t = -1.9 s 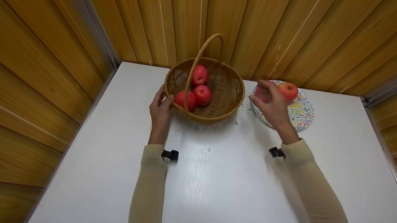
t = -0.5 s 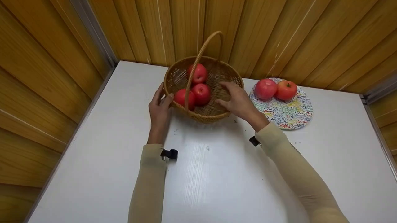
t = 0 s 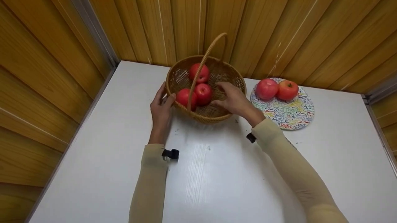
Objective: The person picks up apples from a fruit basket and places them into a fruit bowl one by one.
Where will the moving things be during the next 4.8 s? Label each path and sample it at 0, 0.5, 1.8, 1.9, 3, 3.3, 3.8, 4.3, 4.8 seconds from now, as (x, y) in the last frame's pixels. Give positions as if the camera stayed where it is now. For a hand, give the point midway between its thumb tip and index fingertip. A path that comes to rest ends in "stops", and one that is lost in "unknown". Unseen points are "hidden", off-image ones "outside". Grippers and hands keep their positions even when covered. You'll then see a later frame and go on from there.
red apple: (203, 94) (203, 94) (207, 100) (207, 99) (211, 92) (215, 90) (229, 85) (248, 87) (270, 92)
right hand: (217, 95) (209, 94) (208, 99) (207, 100) (213, 93) (217, 90) (232, 85) (255, 87) (278, 91)

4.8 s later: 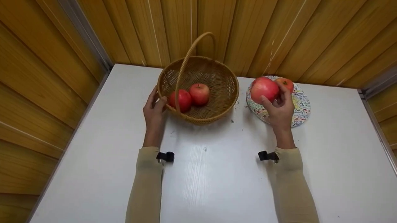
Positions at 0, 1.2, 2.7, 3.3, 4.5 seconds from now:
red apple: (264, 91) (280, 97) (279, 101) (270, 103) (266, 104)
right hand: (273, 90) (287, 94) (285, 99) (276, 102) (272, 105)

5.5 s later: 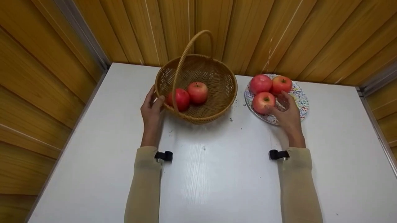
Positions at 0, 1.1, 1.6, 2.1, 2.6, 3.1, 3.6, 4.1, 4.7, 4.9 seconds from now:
right hand: (279, 99) (248, 94) (228, 93) (215, 93) (210, 89) (204, 89) (201, 89) stops

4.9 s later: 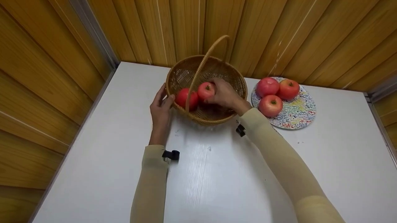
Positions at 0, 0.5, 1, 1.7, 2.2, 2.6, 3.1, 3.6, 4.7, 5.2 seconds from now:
red apple: (207, 92) (208, 87) (214, 84) (228, 84) (244, 86) (261, 89) (282, 87) (301, 87) (313, 96) (313, 99)
right hand: (209, 93) (209, 89) (217, 85) (232, 84) (248, 87) (266, 89) (286, 87) (306, 87) (321, 95) (319, 97)

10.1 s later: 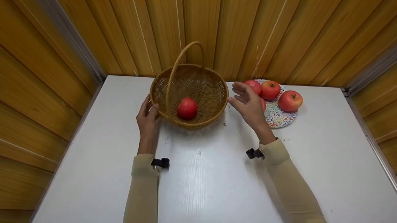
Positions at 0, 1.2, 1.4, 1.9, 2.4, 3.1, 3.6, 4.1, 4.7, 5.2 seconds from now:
red apple: (187, 108) (187, 108) (187, 108) (187, 109) (188, 109) (190, 110) (191, 105) (196, 98) (205, 95) (219, 96)
right hand: (235, 93) (199, 102) (195, 102) (190, 103) (191, 109) (194, 113) (194, 106) (199, 99) (209, 96) (223, 97)

